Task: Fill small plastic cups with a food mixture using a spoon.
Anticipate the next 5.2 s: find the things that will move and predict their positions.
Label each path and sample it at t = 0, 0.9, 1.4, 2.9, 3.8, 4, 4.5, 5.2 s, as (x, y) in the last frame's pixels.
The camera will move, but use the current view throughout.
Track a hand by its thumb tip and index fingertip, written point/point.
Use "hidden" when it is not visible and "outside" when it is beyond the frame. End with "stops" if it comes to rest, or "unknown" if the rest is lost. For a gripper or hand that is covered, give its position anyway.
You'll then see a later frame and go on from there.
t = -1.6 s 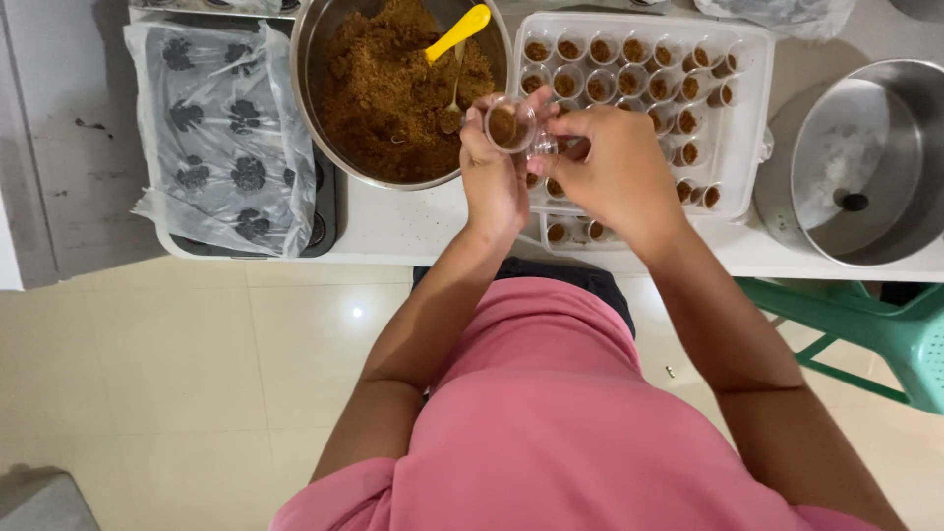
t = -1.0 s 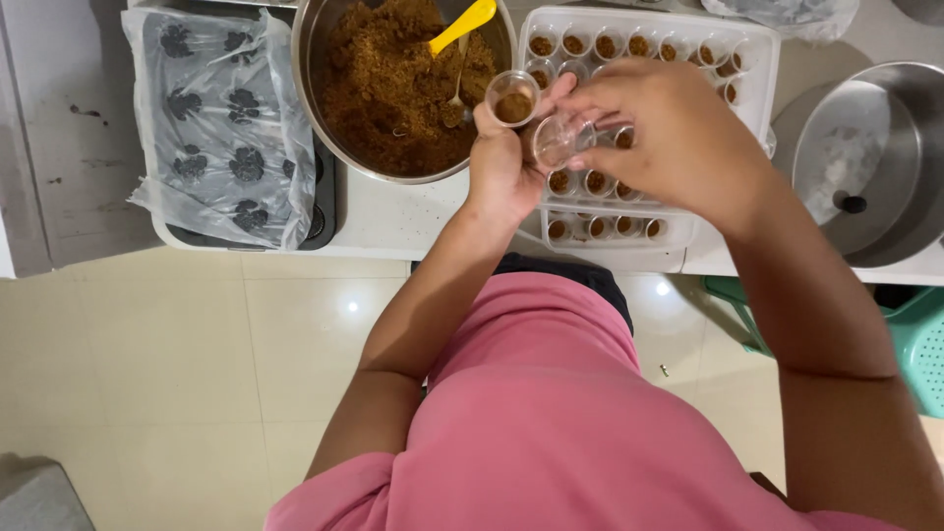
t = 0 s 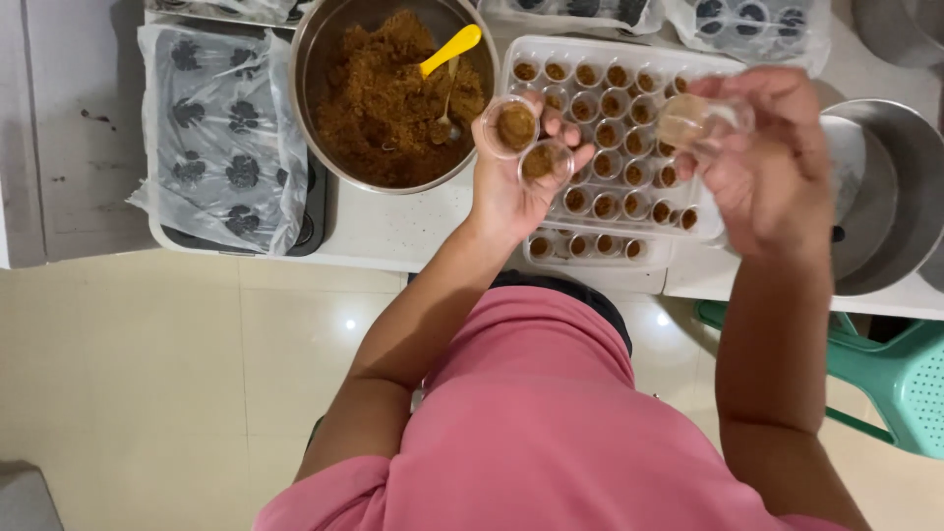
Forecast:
empty clear plastic cup: (702, 122) (674, 188) (799, 196) hidden (726, 225) (750, 253) (739, 259) (648, 216)
clear cup with brown crumbs: (512, 125) (646, 129) (706, 159) (665, 145) (686, 133) stops
clear cup with brown crumbs: (544, 162) (655, 187) (756, 200) (657, 182) hidden hidden hidden hidden
clear cup with brown crumbs: (687, 218) (687, 218) (687, 218) (687, 218) (687, 218) (696, 223) (773, 212) (595, 176)
left hand: (494, 103)/(541, 120) (595, 117)/(629, 126) (651, 162)/(663, 81) (629, 148)/(625, 150) (618, 227)/(654, 202) (611, 227)/(646, 208) (656, 226)/(677, 187) (542, 184)/(542, 146)
right hand: (718, 139)/(719, 94) (652, 209)/(680, 169) (752, 210)/(765, 174) (632, 207)/(654, 183) (741, 201)/(737, 204) (788, 232)/(759, 227) (764, 256)/(760, 233) (667, 206)/(651, 188)

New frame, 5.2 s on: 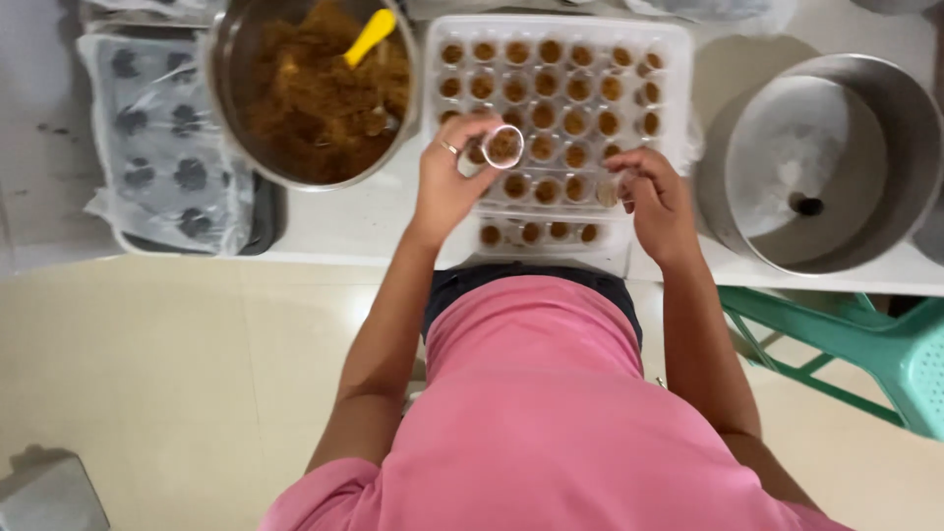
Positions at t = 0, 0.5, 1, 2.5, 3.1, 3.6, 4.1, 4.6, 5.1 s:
clear cup with brown crumbs: (501, 145) (317, 168) (284, 173) (315, 165) (326, 154) (328, 150) (285, 149) (328, 166) (339, 165)
metal spoon: (381, 94) (409, 88) (444, 99) (404, 131) (356, 159) (387, 152) (403, 112) (340, 163) (338, 169)
left hand: (505, 162)/(497, 124) (339, 182)/(310, 152) (311, 190)/(285, 158) (335, 185)/(319, 148) (343, 169)/(320, 138) (344, 166)/(317, 136) (317, 162)/(286, 131) (342, 183)/(337, 145) (347, 182)/(345, 143)
right hand: (634, 177)/(617, 161) (438, 91)/(423, 82) (465, 75)/(468, 66) (457, 158)/(460, 164) (382, 164)/(391, 170) (428, 154)/(431, 163) (430, 137)/(437, 143) (377, 184)/(394, 193) (368, 184)/(378, 188)

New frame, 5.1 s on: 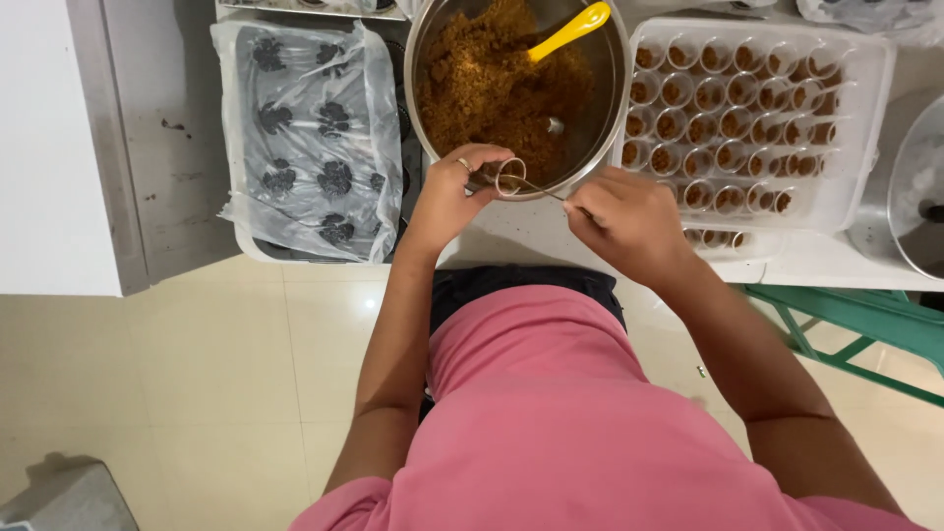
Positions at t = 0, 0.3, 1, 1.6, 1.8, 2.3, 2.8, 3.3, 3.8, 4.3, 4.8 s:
empty clear plastic cup: hidden hidden hidden (557, 146) (560, 133) (585, 124) (582, 119) (568, 130) (559, 114) (550, 155) (582, 123)
clear cup with brown crumbs: (504, 177) (508, 177) (472, 141) (535, 158) (547, 150) (562, 145) (556, 137) (548, 129) (541, 117) (539, 156) (527, 138)
metal spoon: (538, 187) (545, 180) (568, 138) stops
left hand: (495, 192)/(507, 153) (504, 195)/(511, 156) (486, 164)/(472, 129) (565, 179)/(554, 139) (572, 165)/(560, 143) (581, 166)/(601, 115) (580, 163)/(580, 92) (567, 148)/(567, 95) (557, 133)/(557, 79) (572, 166)/(563, 152) (555, 141)/(540, 118)
right hand: (567, 205)/(586, 212) (575, 198)/(587, 201) (598, 173)/(616, 142) (552, 125)/(570, 73) (560, 115)/(583, 59) (577, 114)/(602, 33) (575, 108)/(597, 26) (580, 169)/(556, 102) (563, 141)/(555, 99) (570, 182)/(532, 157) (607, 154)/(602, 97)

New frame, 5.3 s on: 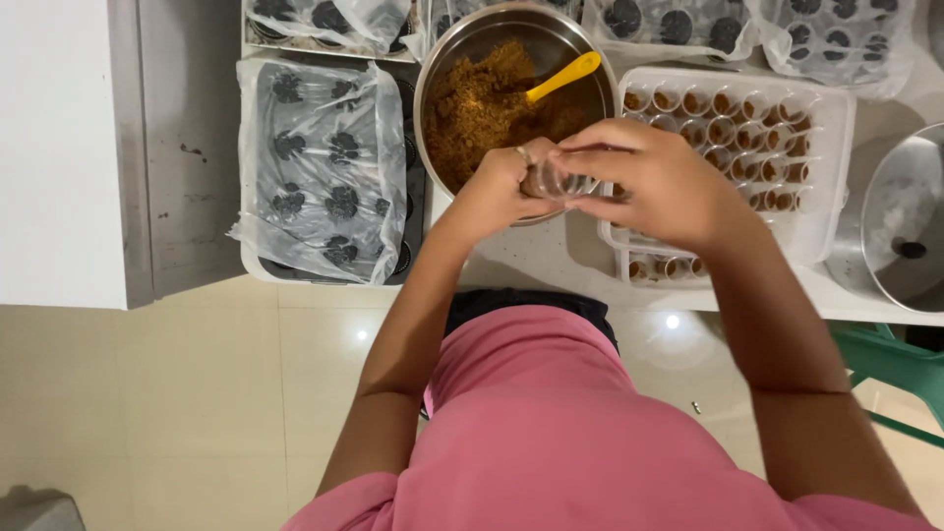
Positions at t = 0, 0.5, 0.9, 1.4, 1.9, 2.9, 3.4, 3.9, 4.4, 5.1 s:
empty clear plastic cup: (561, 177) (553, 177) (541, 210) (565, 179) (596, 140) (556, 210) (624, 214) (750, 240) (906, 272) (810, 268)
clear cup with brown crumbs: (537, 180) (541, 179) (530, 211) (534, 184) (538, 156) hidden hidden hidden (787, 244) (772, 260)
left hand: (570, 204)/(566, 169) (571, 187)/(557, 160) (541, 239)/(557, 228) (529, 262)/(557, 239) (558, 171)/(562, 139) (561, 237)/(577, 219) (606, 243)/(619, 228) (688, 290)/(684, 275) (786, 266)/(806, 229) (781, 270)/(790, 241)
right hand: (568, 196)/(552, 156) (565, 198)/(544, 161) (561, 218)/(524, 207) (559, 217)/(522, 205) (614, 172)/(599, 118) (587, 197)/(546, 191) (652, 219)/(622, 193) (729, 267)/(718, 239) (891, 306)/(928, 248) (796, 287)/(824, 249)

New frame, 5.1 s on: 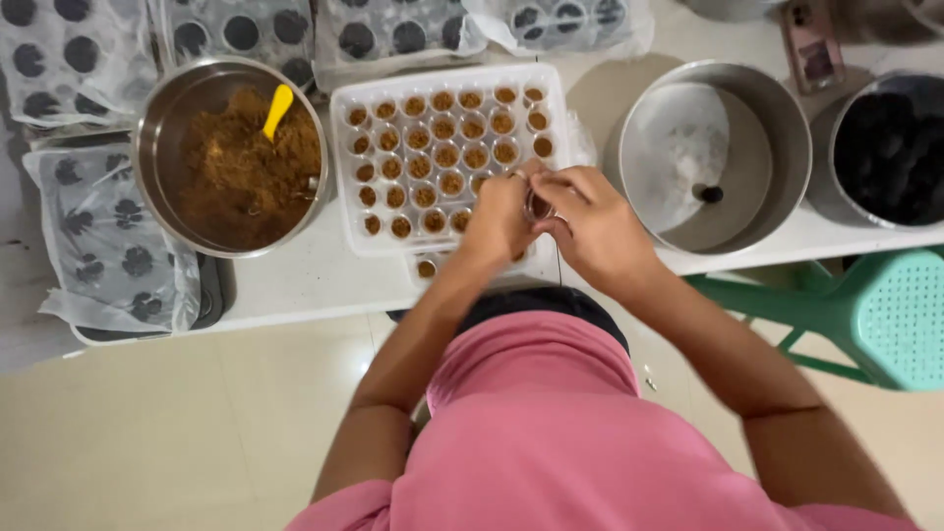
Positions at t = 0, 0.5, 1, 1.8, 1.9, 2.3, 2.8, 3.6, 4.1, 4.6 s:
empty clear plastic cup: (541, 201) (584, 192) (534, 176) (634, 193) (644, 197) (667, 213) (671, 214) (656, 205) (574, 197) (519, 175)
clear cup with brown crumbs: (533, 202) (525, 185) (522, 177) (476, 116) (488, 117) (527, 172) (536, 186) stops
clear cup with brown crumbs: hidden hidden hidden (500, 206) (500, 206) (500, 206) (501, 204) (502, 200) (496, 178) (484, 184)
left hand: (559, 209)/(551, 178) (552, 220)/(543, 197) (552, 198)/(548, 165) (454, 103)/(490, 68) (463, 108)/(494, 71) (512, 194)/(539, 161) (522, 210)/(542, 181) (491, 224)/(503, 198) (508, 202)/(512, 150) (536, 200)/(515, 132)
right hand: (540, 223)/(542, 179) (588, 227)/(600, 164) (525, 208)/(524, 166) (651, 208)/(661, 177) (657, 209)/(666, 181) (677, 226)/(691, 201) (678, 230)/(696, 203) (665, 221)/(681, 190) (587, 218)/(592, 175) (537, 195)/(510, 145)

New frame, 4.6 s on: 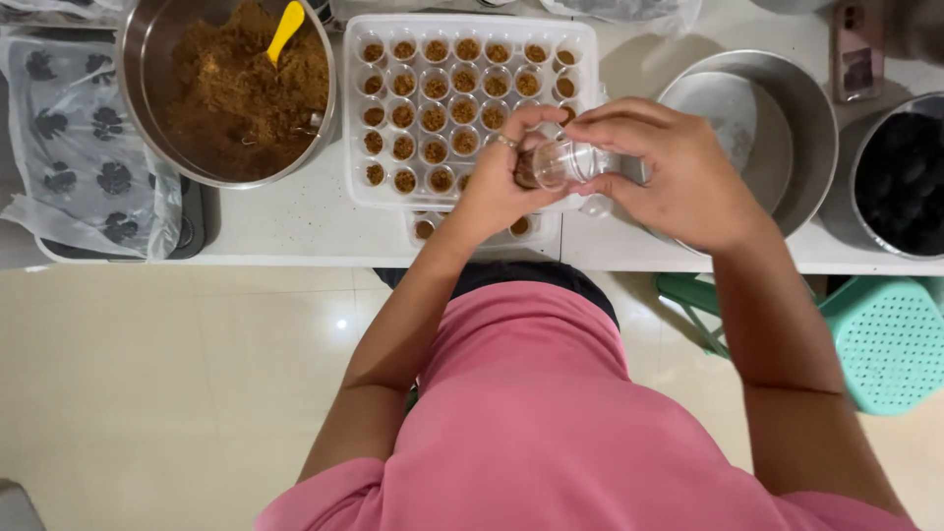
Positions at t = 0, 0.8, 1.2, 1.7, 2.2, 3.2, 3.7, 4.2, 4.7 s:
empty clear plastic cup: (572, 162) (549, 163) (579, 121) (563, 142) (545, 144) (573, 140) (557, 169) (550, 182) (548, 173)
clear cup with brown crumbs: (537, 167) (533, 169) (526, 144) (528, 160) (524, 156) (518, 157) (535, 177) (529, 187) (527, 179)
left hand: (571, 190)/(563, 114) (577, 186)/(568, 93) (553, 175)/(572, 104) (570, 192)/(574, 155) (547, 167)/(530, 145) (564, 186)/(551, 150) (573, 200)/(569, 176) (571, 214)/(579, 199) (566, 206)/(547, 194)
right hand: (585, 187)/(571, 128) (584, 173)/(541, 150) (619, 120)/(582, 77) (602, 140)/(559, 120) (571, 156)/(545, 120) (618, 141)/(584, 119) (595, 170)/(552, 156) (583, 183)/(549, 167) (577, 177)/(543, 162)

